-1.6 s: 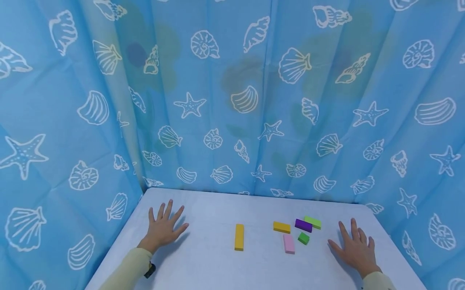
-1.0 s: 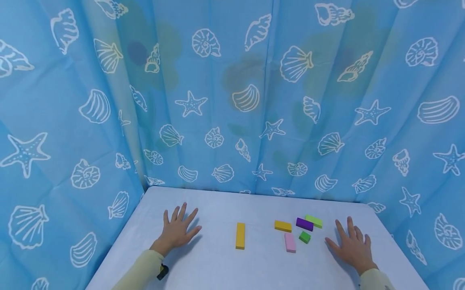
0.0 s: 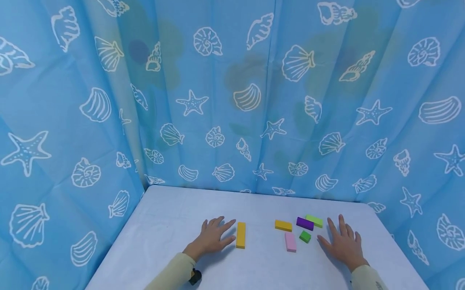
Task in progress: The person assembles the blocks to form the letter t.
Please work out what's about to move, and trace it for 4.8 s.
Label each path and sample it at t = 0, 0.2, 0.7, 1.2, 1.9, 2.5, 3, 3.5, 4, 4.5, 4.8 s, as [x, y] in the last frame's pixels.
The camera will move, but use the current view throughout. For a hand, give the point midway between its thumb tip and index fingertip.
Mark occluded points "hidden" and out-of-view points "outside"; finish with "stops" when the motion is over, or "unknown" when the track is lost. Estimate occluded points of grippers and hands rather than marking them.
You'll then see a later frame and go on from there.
short yellow block: [283, 226] [283, 226] [283, 226] [283, 226] [283, 226] [283, 226] [283, 226] [283, 225] [280, 224] [273, 221] [269, 219]
left hand: [239, 226] [244, 229] [245, 231] [247, 233] unknown
right hand: [323, 227] [322, 226] [321, 226] [318, 226] [311, 219] [298, 216] [291, 216] [284, 222] [281, 221] [275, 218] [271, 216]

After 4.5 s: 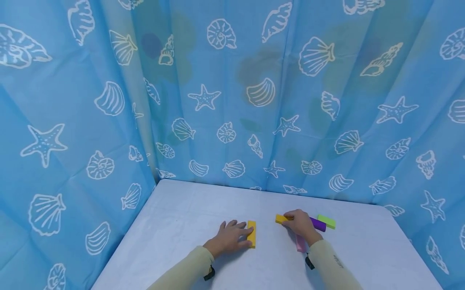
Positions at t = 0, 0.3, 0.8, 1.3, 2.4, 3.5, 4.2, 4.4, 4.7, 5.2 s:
short yellow block: [283, 220] [279, 218] [269, 215] [266, 216] [247, 215] [245, 216] stops
right hand: [285, 217] [282, 215] [272, 212] [272, 211] [254, 210] [252, 212] stops

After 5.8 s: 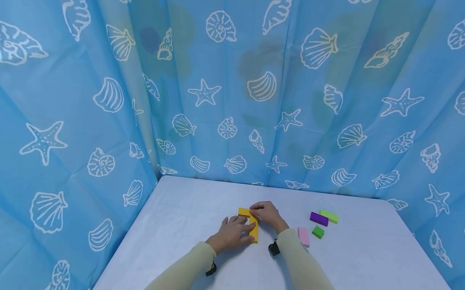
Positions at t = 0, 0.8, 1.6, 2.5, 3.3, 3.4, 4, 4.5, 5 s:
right hand: [253, 208] [257, 205] [265, 205] [275, 205] [291, 204] [293, 204] [309, 207] [317, 213] [320, 213]

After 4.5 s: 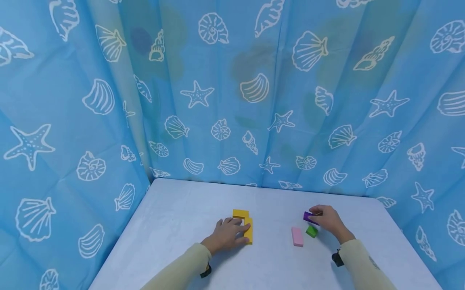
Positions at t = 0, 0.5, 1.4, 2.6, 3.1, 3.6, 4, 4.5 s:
purple block: [310, 217] [310, 217] [307, 215] [292, 210] [283, 208] [272, 209] [265, 209] [260, 211]
right hand: [310, 212] [313, 213] [310, 213] [297, 207] [287, 205] [276, 204] [269, 205] [264, 207]

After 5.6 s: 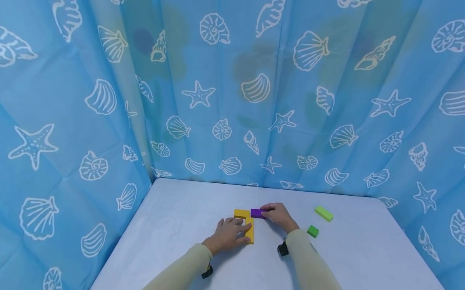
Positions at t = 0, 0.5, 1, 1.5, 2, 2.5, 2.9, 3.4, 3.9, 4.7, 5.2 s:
right hand: [264, 208] [263, 209] [263, 210] [263, 210] [263, 211] [263, 211] [262, 211] [262, 210] [264, 208] [293, 206] [312, 205]

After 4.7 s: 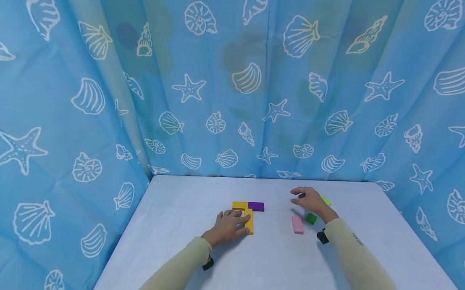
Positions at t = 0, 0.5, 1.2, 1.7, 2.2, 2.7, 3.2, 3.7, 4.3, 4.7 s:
light green rectangular block: [325, 201] [325, 201] [322, 200] [321, 201] [319, 199] [312, 199] [310, 200] [303, 198] [289, 197] [284, 197]
right hand: [292, 195] [310, 193] [324, 200] [325, 200] [322, 196] [312, 195] [311, 195] [305, 194] [291, 193] [284, 195]

